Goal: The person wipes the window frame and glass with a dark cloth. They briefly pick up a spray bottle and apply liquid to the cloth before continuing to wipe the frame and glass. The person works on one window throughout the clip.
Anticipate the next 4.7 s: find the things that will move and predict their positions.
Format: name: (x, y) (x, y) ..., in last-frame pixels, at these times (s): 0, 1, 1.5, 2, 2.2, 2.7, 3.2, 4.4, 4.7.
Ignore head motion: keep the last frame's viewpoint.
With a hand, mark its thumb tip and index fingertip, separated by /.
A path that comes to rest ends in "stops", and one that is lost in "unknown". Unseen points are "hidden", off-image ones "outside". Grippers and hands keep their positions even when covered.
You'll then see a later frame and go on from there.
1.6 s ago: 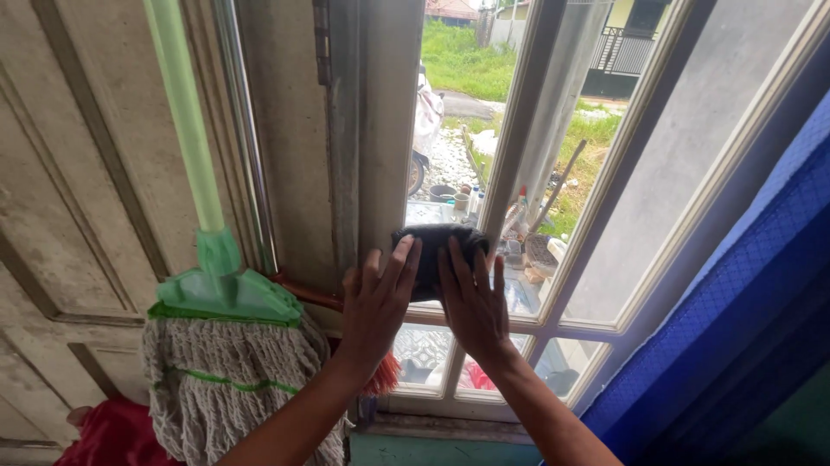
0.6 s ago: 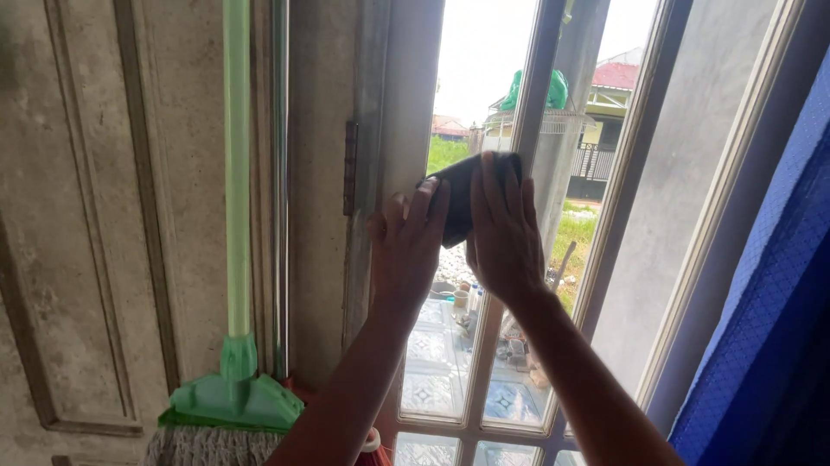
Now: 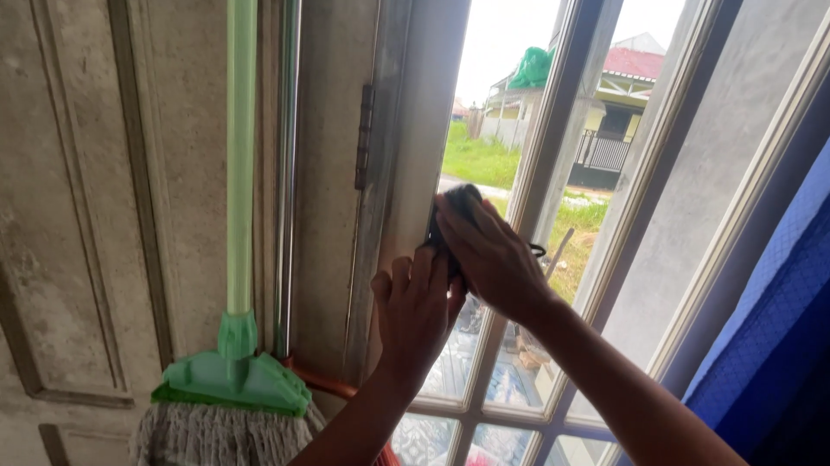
dark cloth: (456, 217) (480, 129) (475, 266) (466, 251) (463, 263) (451, 364) (460, 395) (464, 359) (453, 269)
left hand: (455, 273)/(445, 262) (439, 162)/(454, 153) (449, 264)/(460, 257) (437, 261)/(444, 252) (441, 265)/(444, 259) (428, 369)/(438, 362) (441, 417)/(448, 416) (439, 368)/(443, 375) (438, 270)/(438, 268)
right hand: (456, 246)/(436, 214) (501, 146)/(490, 121) (484, 287)/(489, 274) (477, 267)/(476, 239) (468, 272)/(467, 249) (453, 376)/(453, 357) (471, 402)/(465, 402) (480, 369)/(463, 353) (455, 281)/(452, 253)

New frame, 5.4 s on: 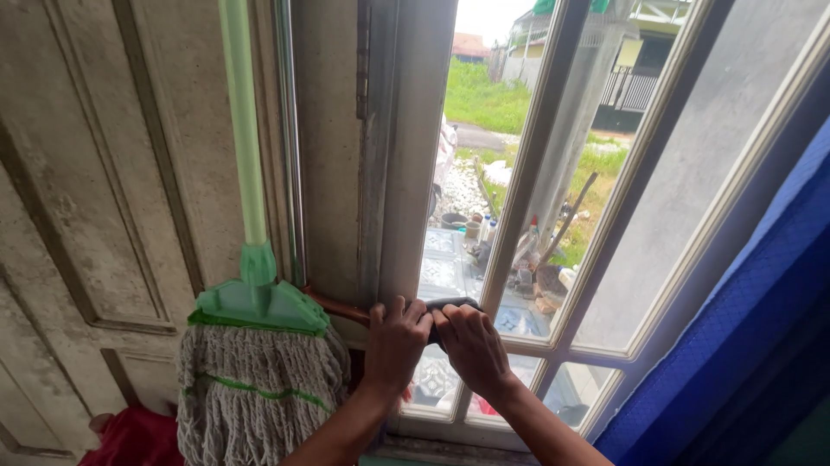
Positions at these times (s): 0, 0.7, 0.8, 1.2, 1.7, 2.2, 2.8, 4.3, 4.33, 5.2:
dark cloth: (444, 316) (448, 243) (448, 214) (486, 44) (458, 135) (473, 46) (439, 263) (476, 158) (475, 165) (450, 279)
left hand: (419, 321)/(421, 325) (431, 190)/(426, 178) (427, 150)/(429, 126) (418, 135)/(433, 101) (438, 165)/(443, 132) (421, 169)/(421, 120) (416, 193)/(428, 179) (448, 157)/(447, 160) (447, 166)/(446, 169) (423, 285)/(425, 281)
right hand: (447, 324)/(436, 313) (452, 249)/(444, 209) (459, 216)/(449, 173) (477, 41)/(472, 17) (452, 140)/(444, 129) (469, 49)/(477, 17) (444, 261)/(431, 255) (486, 176)/(477, 153) (486, 183)/(476, 162) (461, 289)/(447, 277)

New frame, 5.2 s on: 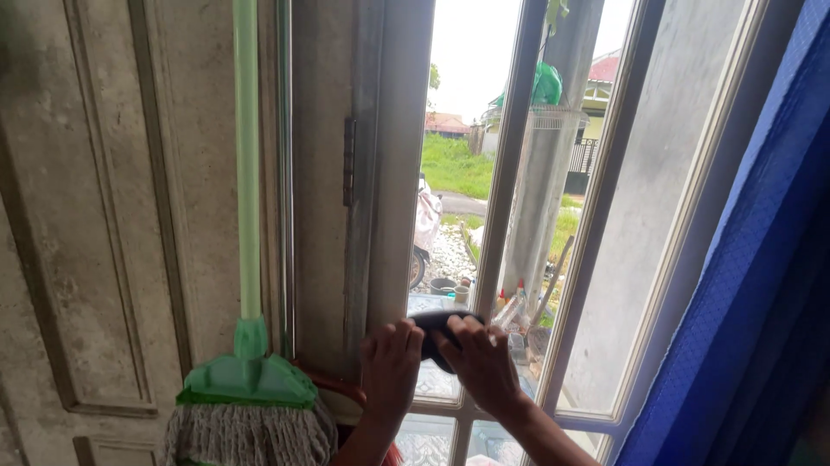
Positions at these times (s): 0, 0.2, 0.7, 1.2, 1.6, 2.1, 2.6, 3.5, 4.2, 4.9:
dark cloth: (440, 334) (448, 272) (454, 133) (447, 211) (436, 325) (431, 400) (464, 385) (461, 392) (445, 250) (433, 385)
left hand: (414, 341)/(416, 336) (433, 272)/(425, 274) (423, 127)/(438, 113) (423, 222)/(432, 216) (420, 334)/(423, 326) (420, 402)/(422, 393) (458, 401)/(464, 384) (447, 399)/(454, 405) (419, 257)/(423, 249) (422, 392)/(427, 394)
right hand: (450, 343)/(436, 331) (464, 285)/(447, 272) (473, 152)/(461, 117) (465, 222)/(453, 207) (458, 333)/(442, 322) (444, 405)/(440, 401) (486, 386)/(482, 391) (483, 395)/(469, 388) (448, 267)/(439, 254) (443, 391)/(442, 394)

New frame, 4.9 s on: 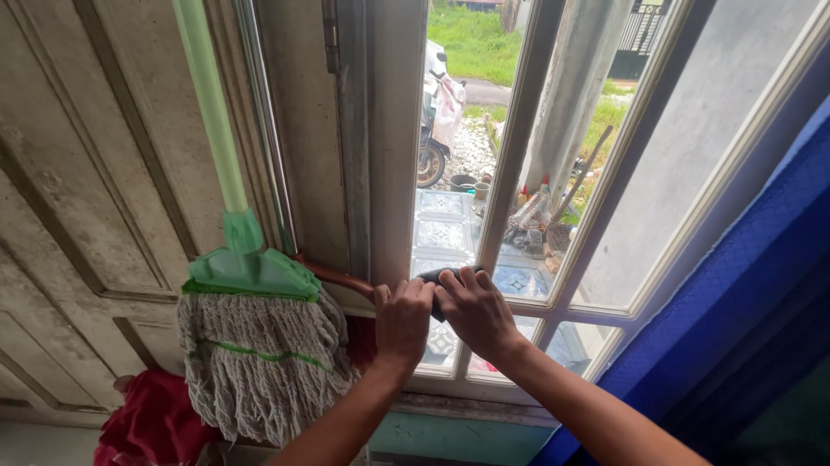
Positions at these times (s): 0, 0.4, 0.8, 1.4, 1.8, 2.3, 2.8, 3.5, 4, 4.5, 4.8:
dark cloth: (438, 287) (438, 293) (458, 292) (449, 302) (463, 269) (438, 251) (413, 268) (458, 154) (437, 286) (450, 193) (460, 110)
left hand: (427, 294)/(432, 295) (428, 300)/(430, 306) (454, 307)/(454, 311) (441, 305)/(439, 306) (449, 264)/(456, 255) (420, 252)/(416, 263) (408, 272)/(405, 280) (434, 160)/(437, 150) (420, 284)/(414, 294) (435, 193)/(428, 200) (442, 109)/(437, 112)
right hand: (448, 293)/(447, 296) (446, 308)/(439, 303) (470, 321)/(463, 306) (453, 326)/(447, 301) (476, 288)/(466, 260) (449, 260)/(437, 250) (410, 301)/(409, 280) (468, 176)/(452, 155) (443, 299)/(442, 291) (473, 206)/(454, 194) (483, 130)/(467, 107)

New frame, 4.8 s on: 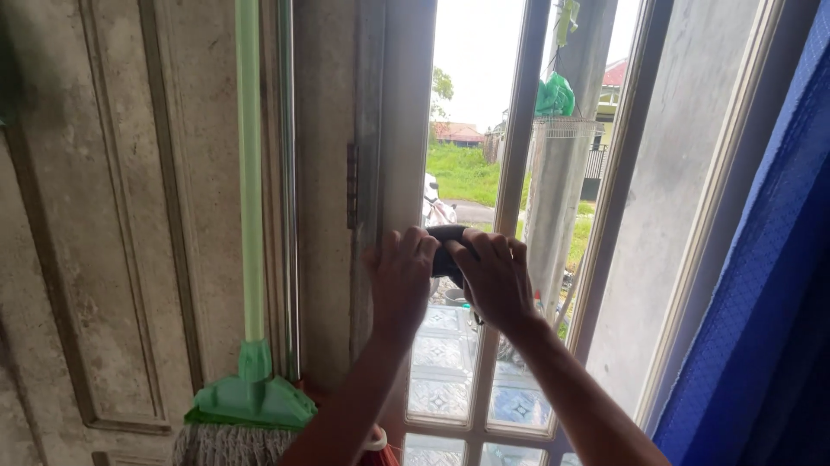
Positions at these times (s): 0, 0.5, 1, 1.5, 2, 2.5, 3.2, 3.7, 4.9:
dark cloth: (449, 251) (454, 131) (452, 186) (437, 312) (434, 381) (442, 259) (447, 390) (463, 410) (448, 395)
left hand: (434, 251)/(430, 252) (436, 150)/(439, 122) (425, 207)/(440, 184) (423, 317)/(428, 301) (415, 362)/(414, 361) (421, 268)/(424, 264) (436, 388)/(435, 389) (455, 405)/(458, 411) (432, 406)/(436, 407)
right hand: (468, 265)/(454, 249) (470, 145)/(457, 108) (463, 206)/(452, 173) (451, 322)/(441, 306) (458, 385)/(441, 368) (456, 274)/(444, 258) (460, 393)/(455, 388) (479, 421)/(466, 405) (446, 396)/(446, 395)

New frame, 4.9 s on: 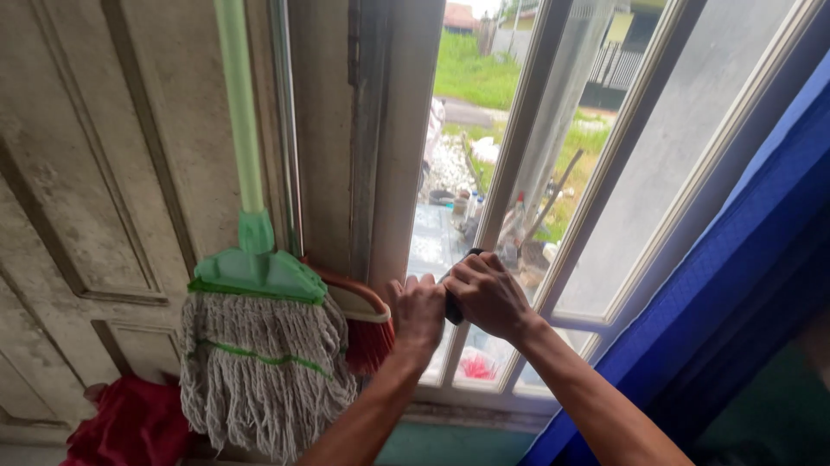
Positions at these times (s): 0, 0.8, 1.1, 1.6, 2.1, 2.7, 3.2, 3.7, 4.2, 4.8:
dark cloth: (458, 290) (436, 225) (429, 286) (436, 295) (447, 217) (480, 31) (465, 90) (450, 164) (433, 249) (427, 302)
left hand: (440, 299)/(444, 301) (425, 226)/(419, 232) (418, 279)/(414, 288) (419, 284)/(420, 291) (432, 216)/(426, 222) (452, 42)/(462, 11) (454, 87)/(445, 95) (435, 153)/(430, 166) (411, 250)/(414, 256) (418, 300)/(414, 309)
right hand: (457, 291)/(458, 290) (450, 241)/(448, 230) (438, 298)/(435, 287) (445, 300)/(439, 287) (462, 227)/(449, 212) (502, 61)/(496, 10) (472, 115)/(471, 91) (460, 182)/(450, 162) (446, 256)/(435, 244) (440, 309)/(436, 299)

